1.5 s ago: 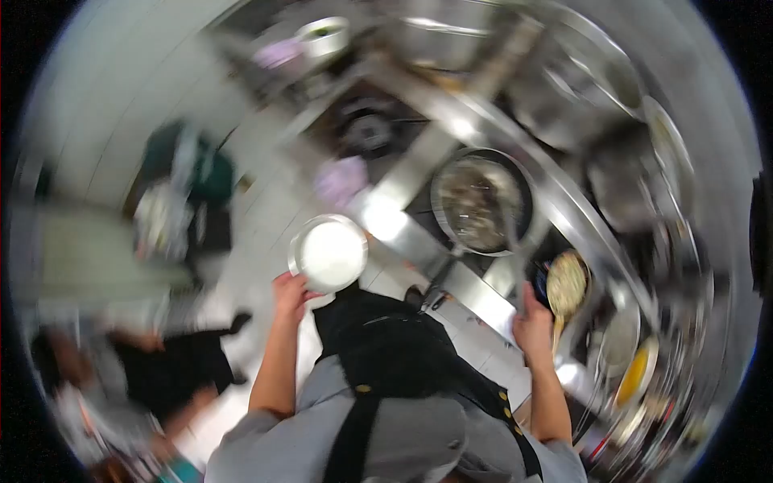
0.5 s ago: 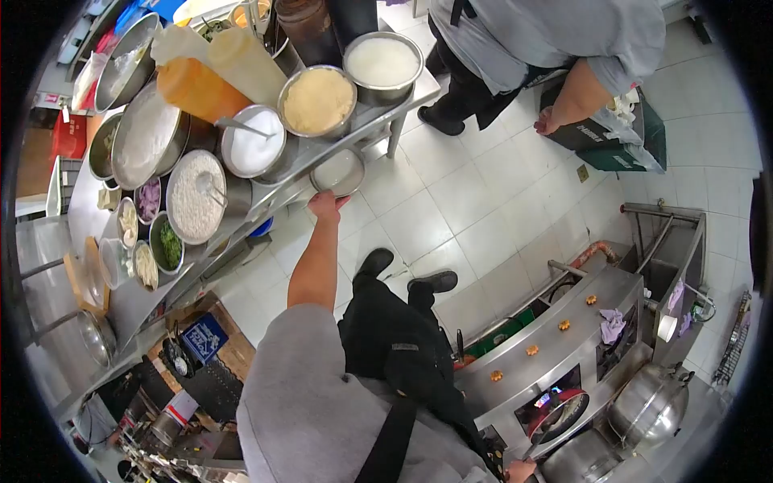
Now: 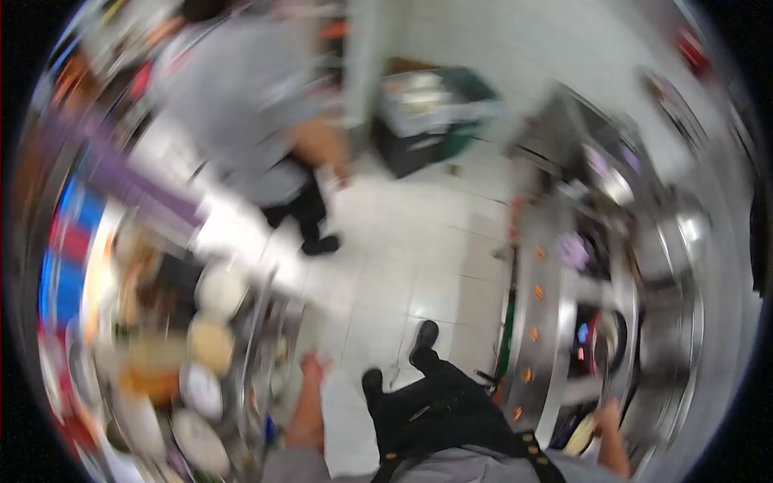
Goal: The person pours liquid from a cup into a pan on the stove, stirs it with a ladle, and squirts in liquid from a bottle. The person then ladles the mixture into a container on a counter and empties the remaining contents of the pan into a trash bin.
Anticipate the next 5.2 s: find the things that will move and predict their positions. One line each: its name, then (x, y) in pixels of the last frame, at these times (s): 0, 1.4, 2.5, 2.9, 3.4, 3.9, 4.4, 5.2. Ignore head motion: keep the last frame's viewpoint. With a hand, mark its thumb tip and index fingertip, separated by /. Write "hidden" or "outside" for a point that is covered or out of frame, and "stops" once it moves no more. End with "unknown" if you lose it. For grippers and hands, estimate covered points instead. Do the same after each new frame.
long metal ladle with wooden handle: (604, 378) (625, 330) (615, 363) (616, 348) (614, 361) (618, 336) (607, 359) (613, 359)
white cup of green liquid: (614, 186) (608, 191) (631, 301) (626, 326) (634, 324) (642, 315) (632, 315) (650, 315)
left hand: (311, 340)/(314, 339) (613, 192)/(609, 192) (641, 288)/(637, 289) (640, 317)/(635, 314) (645, 313)/(642, 314) (652, 302)/(649, 303) (646, 308)/(642, 304) (660, 303)/(657, 303)
right hand: (592, 410)/(604, 398) (619, 316)/(613, 331) (591, 366)/(599, 374) (605, 348)/(602, 347) (593, 361)/(600, 370) (608, 332)/(606, 333) (590, 360)/(595, 365) (590, 364)/(599, 372)

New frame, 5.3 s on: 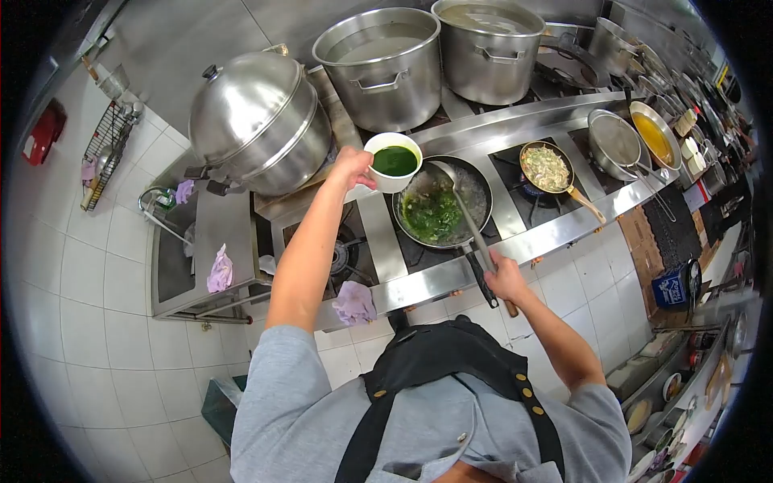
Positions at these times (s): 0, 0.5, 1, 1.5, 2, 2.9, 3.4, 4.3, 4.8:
long metal ladle with wooden handle: (472, 227) (476, 233) (501, 252) (501, 242) (484, 254) (477, 255) (479, 229) (482, 231) (462, 253)
white cup of green liquid: (393, 162) (389, 179) (425, 203) (412, 180) (387, 170) (389, 183) (401, 186) (398, 166) (386, 165)
left hand: (371, 156)/(373, 160) (370, 171)/(369, 176) (413, 187)/(406, 194) (393, 172)/(391, 175) (366, 168)/(367, 172) (370, 176)/(372, 180) (385, 177)/(381, 184) (379, 157)/(377, 159) (364, 160)/(366, 163)
right hand: (491, 262)/(493, 240) (493, 280)/(496, 250) (520, 286)/(515, 280) (523, 297)/(526, 273) (517, 287)/(519, 284) (496, 280)/(492, 275) (496, 283)/(500, 254) (498, 283)/(503, 255) (482, 289)/(477, 278)

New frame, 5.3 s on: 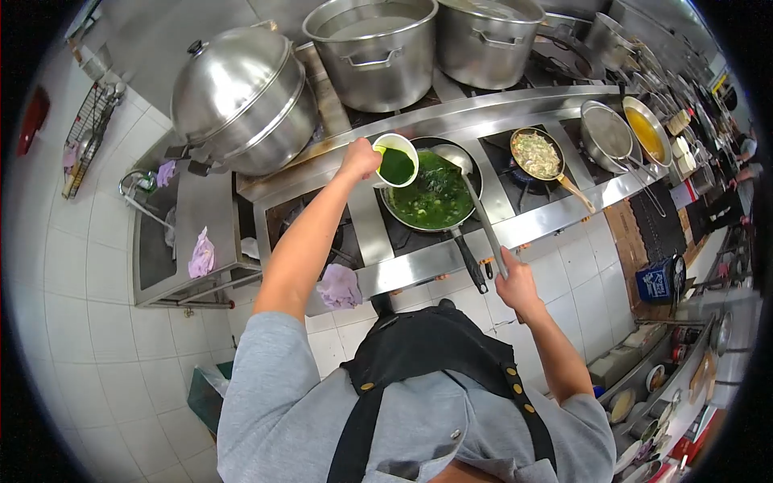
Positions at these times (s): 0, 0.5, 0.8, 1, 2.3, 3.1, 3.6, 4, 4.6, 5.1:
long metal ladle with wooden handle: (483, 217) (466, 241) (475, 222) (474, 211) (491, 242) (476, 246) (478, 209) (463, 232) (480, 202) (497, 205)
white cup of green liquid: (394, 162) (413, 162) (393, 146) (386, 137) (410, 169) (403, 158) (369, 151) (395, 167) (405, 162) (392, 166)
left hand: (375, 152)/(371, 159) (398, 150)/(394, 150) (375, 138)/(372, 141) (367, 132)/(367, 135) (396, 156)/(390, 156) (383, 150)/(380, 156) (348, 150)/(346, 160) (380, 158)/(373, 159) (389, 155)/(380, 156) (378, 181)/(380, 185)
right hand: (500, 272)/(504, 244) (473, 281)/(469, 269) (488, 276)/(492, 248) (494, 263)/(496, 238) (510, 271)/(510, 268) (496, 273)/(493, 270) (512, 267)/(510, 238) (481, 272)/(478, 264) (506, 250)/(505, 226) (531, 239)/(516, 230)

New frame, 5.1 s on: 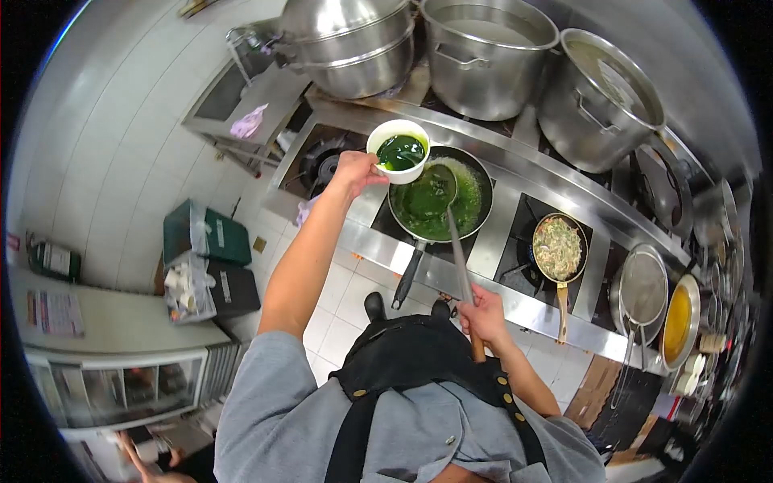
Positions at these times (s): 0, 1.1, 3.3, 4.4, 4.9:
long metal ladle with wooden handle: (458, 250) (478, 248) (491, 285) (453, 230) (458, 233)
white cup of green liquid: (397, 151) (353, 426) hidden hidden hidden
left hand: (377, 155)/(375, 159) (357, 438)/(358, 433) (434, 438)/(428, 433) (280, 214)/(252, 235) (326, 318)/(311, 316)
right hand: (459, 302)/(456, 285) (502, 273)/(496, 245) (506, 308)/(506, 303) (450, 298)/(468, 272) (474, 291)/(470, 254)

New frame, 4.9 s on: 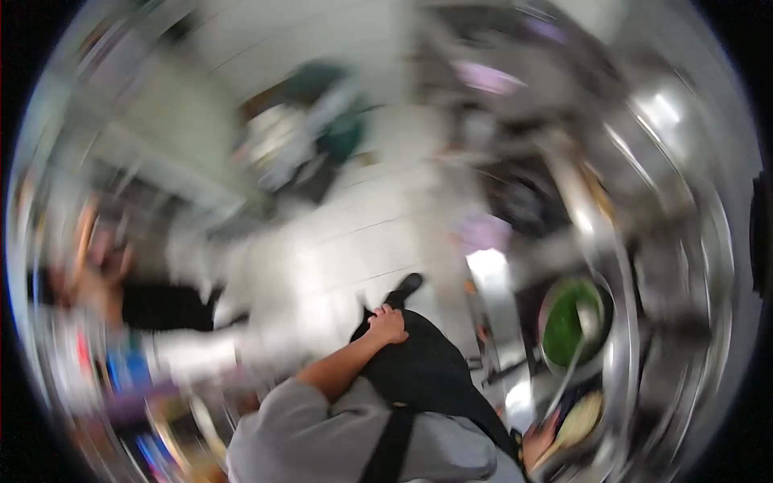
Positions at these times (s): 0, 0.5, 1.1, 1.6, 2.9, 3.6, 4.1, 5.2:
long metal ladle with wooden handle: (568, 378) hidden hidden hidden (566, 395) (562, 399) (564, 405) (574, 374)
translucent squeeze bottle of pale yellow oil: hidden hidden (152, 411) (123, 448) (553, 312) (561, 314) (575, 284) (551, 312)
left hand: (406, 328)/(392, 310) (165, 400)/(156, 402) (157, 412)/(144, 407) (130, 447)/(112, 445) (542, 326)/(568, 305) (552, 327)/(569, 319) (568, 303)/(583, 289) (561, 328)/(570, 301)
right hand: (534, 421)/(561, 401) (505, 344)/(519, 328) (352, 358)/(358, 340) (236, 418)/(227, 393) (533, 430)/(544, 421) (520, 434)/(531, 427) (516, 442)/(527, 434) (543, 409)/(555, 402)

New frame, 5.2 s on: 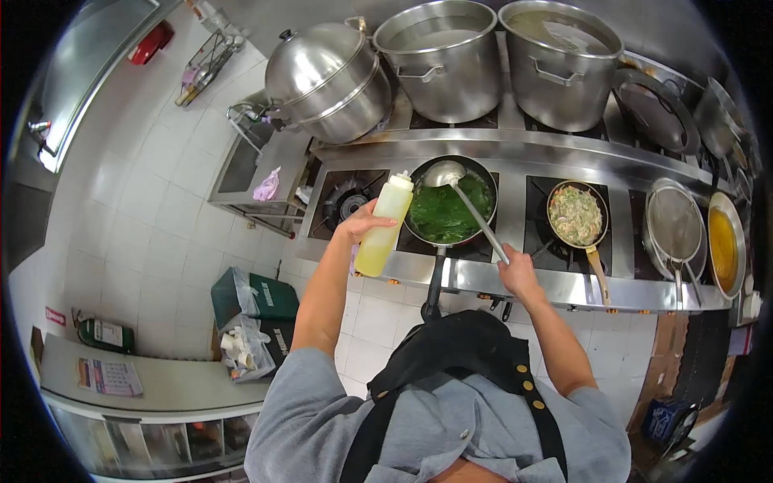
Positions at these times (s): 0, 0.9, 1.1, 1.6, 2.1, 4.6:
long metal ladle with wooden handle: (476, 215) hidden hidden hidden hidden (489, 244)
translucent squeeze bottle of pale yellow oil: (384, 225) outside outside outside hidden hidden
left hand: (395, 221)/(394, 202) outside unknown
right hand: (502, 259)/(505, 243) (381, 309)/(372, 278) (347, 335)/(336, 315) (329, 371)/(309, 366) (351, 366)/(336, 363) unknown

